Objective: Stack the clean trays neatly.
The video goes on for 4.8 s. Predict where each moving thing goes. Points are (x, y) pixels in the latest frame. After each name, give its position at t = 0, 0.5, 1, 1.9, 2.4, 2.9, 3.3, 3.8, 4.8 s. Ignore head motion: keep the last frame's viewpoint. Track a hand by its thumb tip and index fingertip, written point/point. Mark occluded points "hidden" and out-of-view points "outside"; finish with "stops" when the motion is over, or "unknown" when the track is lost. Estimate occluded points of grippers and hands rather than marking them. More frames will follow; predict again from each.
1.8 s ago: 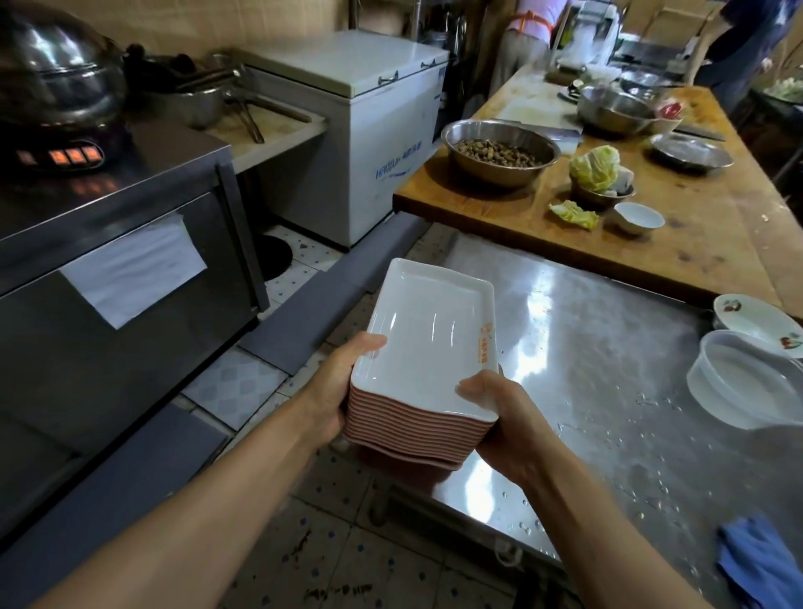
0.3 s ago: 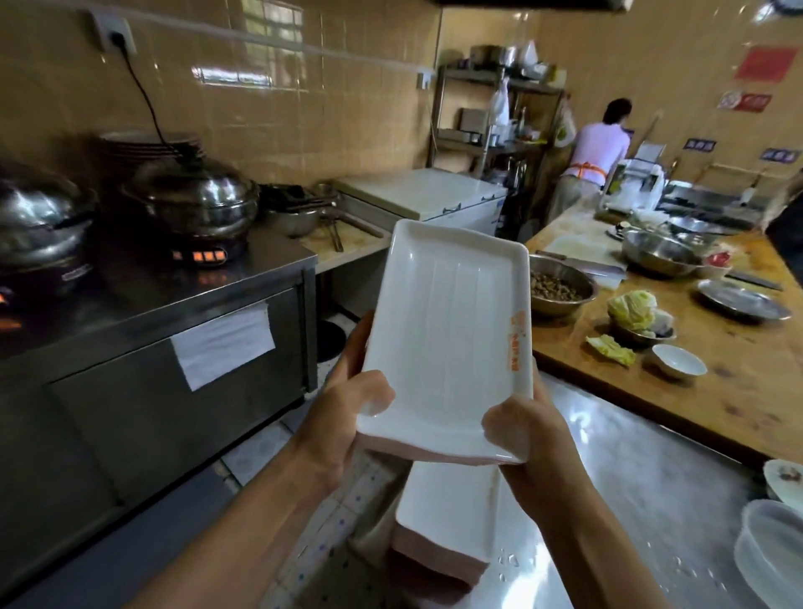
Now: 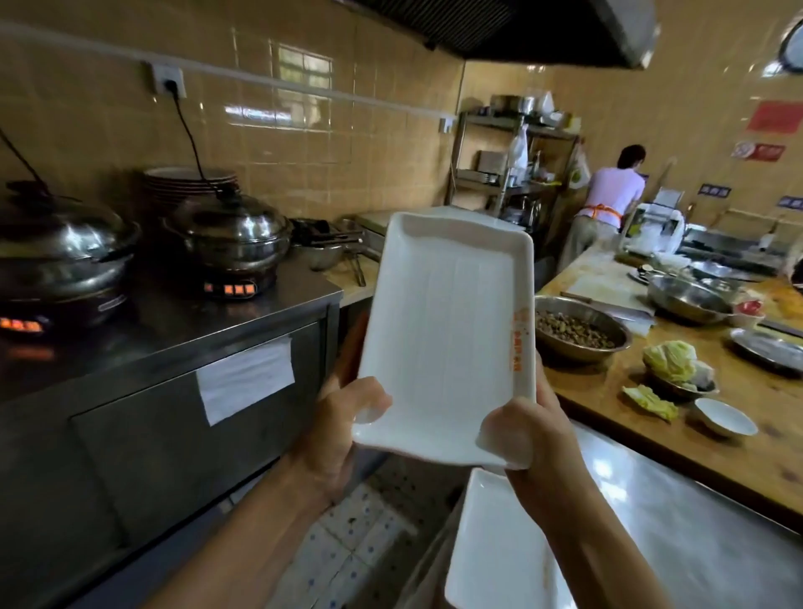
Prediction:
stack of white rectangular trays with red edges: (449, 337) (324, 257) (376, 225) (453, 192) (493, 193) (524, 191) (538, 184) (552, 185) (562, 180)
left hand: (399, 409)/(414, 333) (271, 293)/(300, 253) (344, 245)/(360, 222) (433, 199)/(445, 189) (476, 198)/(483, 189) (510, 196)/(514, 189) (525, 189)/(530, 182) (541, 189)/(544, 183) (554, 184)/(556, 178)
right hand: (478, 419)/(486, 329) (331, 305)/(353, 254) (381, 258)/(395, 224) (453, 210)/(465, 195) (494, 207)/(502, 195) (525, 203)/(533, 193) (539, 195)/(545, 183) (554, 194)/(559, 184) (566, 189)/(567, 179)

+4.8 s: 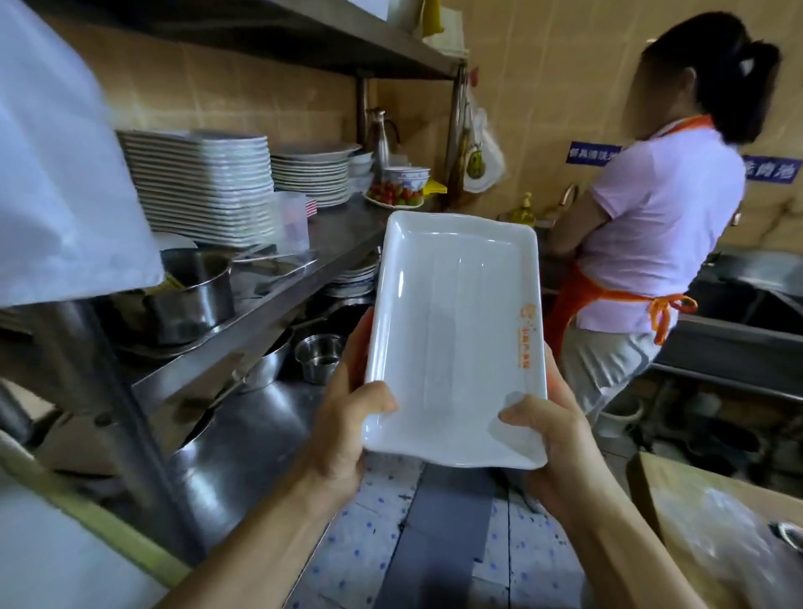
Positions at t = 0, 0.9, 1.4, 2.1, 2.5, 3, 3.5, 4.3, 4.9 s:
stack of white rectangular trays with red edges: (457, 339) (418, 241) (371, 211) (297, 189) (279, 191) (278, 195) (282, 193) (278, 194) (266, 197)
left hand: (400, 411)/(412, 316) (418, 251)/(406, 213) (378, 210)/(360, 186) (327, 169)/(301, 166) (304, 177)/(300, 171) (299, 173)/(300, 169) (310, 164)/(300, 170) (330, 198)/(307, 154) (298, 194)/(285, 161)
right hand: (505, 425)/(494, 320) (465, 247)/(444, 210) (411, 211)/(392, 179) (349, 169)/(321, 160) (333, 166)/(311, 165) (321, 164)/(313, 165) (335, 205)/(322, 150) (322, 199)/(314, 155) (307, 198)/(299, 157)

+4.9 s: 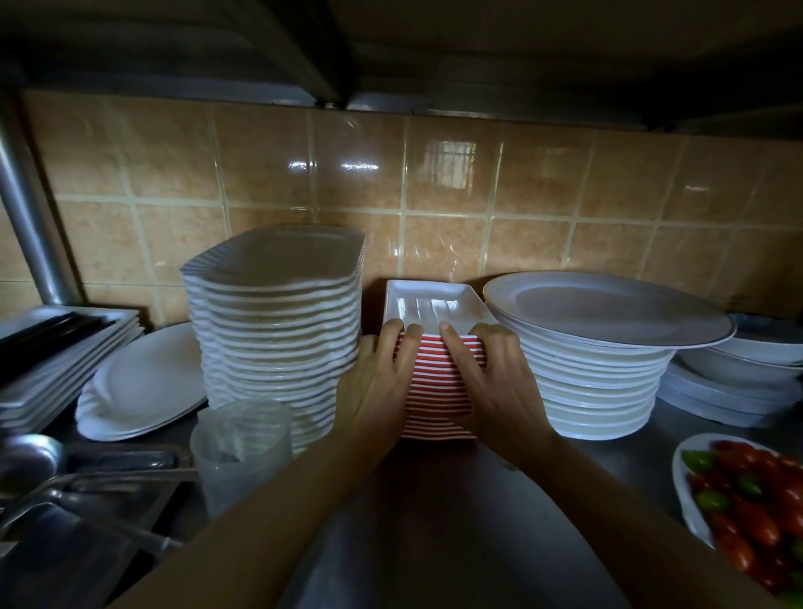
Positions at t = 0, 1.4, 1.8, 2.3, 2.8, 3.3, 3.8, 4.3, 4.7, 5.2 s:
left hand: (410, 395)/(413, 322) (300, 483)/(251, 335) unknown
right hand: (438, 407)/(453, 323) (294, 484)/(344, 340) outside unknown

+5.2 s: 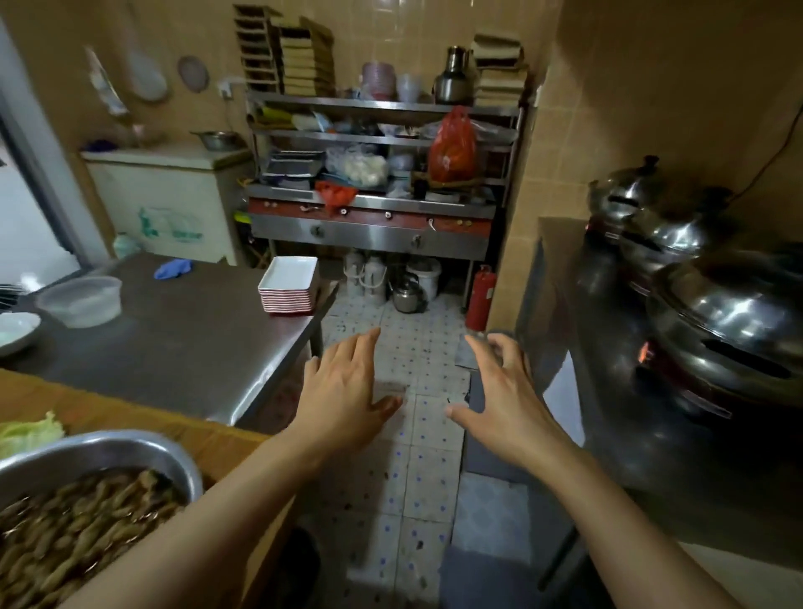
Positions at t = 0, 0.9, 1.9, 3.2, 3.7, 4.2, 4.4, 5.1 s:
stack of white rectangular trays with red edges: (289, 284) (289, 284) (296, 281) (286, 265) (223, 248) (112, 377) outside hidden
left hand: (406, 388)/(380, 315) (333, 253)/(306, 240) (284, 287)/(275, 290) (290, 271)/(271, 260) (248, 264)/(210, 241) (179, 403)/(105, 373) outside unknown
right hand: (439, 402)/(467, 327) (348, 259)/(350, 232) (314, 285)/(313, 265) (305, 262)/(291, 250) (263, 239)/(221, 224) (189, 351)/(72, 331) (121, 550)/outside unknown

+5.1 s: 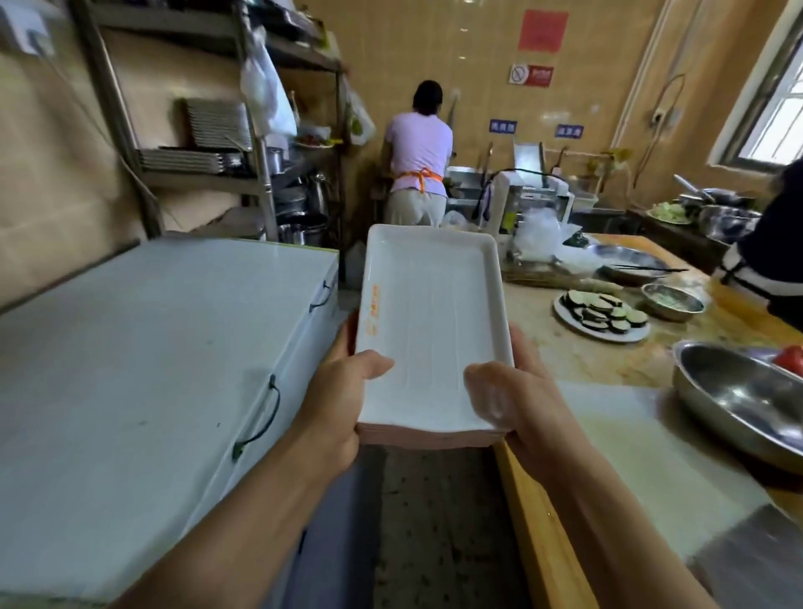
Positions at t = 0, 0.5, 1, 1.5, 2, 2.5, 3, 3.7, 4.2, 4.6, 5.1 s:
stack of white rectangular trays with red edges: (432, 333) (392, 230) (392, 183) (388, 160) (363, 146) (343, 135) (322, 120) (281, 104) stops
left hand: (391, 356)/(393, 305) (368, 241)/(366, 216) (374, 191)/(374, 174) (376, 167)/(376, 154) (354, 152)/(353, 141) (337, 142)/(335, 131) (319, 124)/(312, 116) (281, 102)/(271, 102) (272, 106)/(270, 105) (271, 105)/(273, 108) (290, 108)/(275, 91)
right hand: (464, 378)/(477, 309) (408, 249)/(416, 211) (403, 196)/(407, 174) (398, 168)/(397, 151) (372, 153)/(369, 137) (351, 140)/(346, 128) (328, 123)/(322, 114) (288, 103)/(282, 99) (282, 101)/(275, 101) (290, 126)/(283, 96) (285, 119)/(281, 96)

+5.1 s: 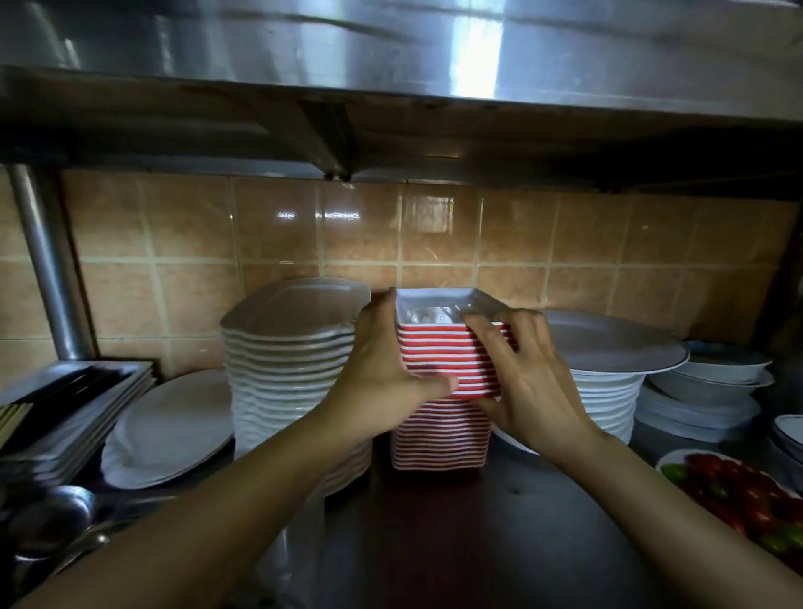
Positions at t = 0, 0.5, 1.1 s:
left hand: (459, 377)/(422, 295) (429, 371)/(425, 306) (422, 368)/(420, 314)
right hand: (471, 399)/(469, 314) (469, 386)/(464, 302) (464, 362)/(453, 302)

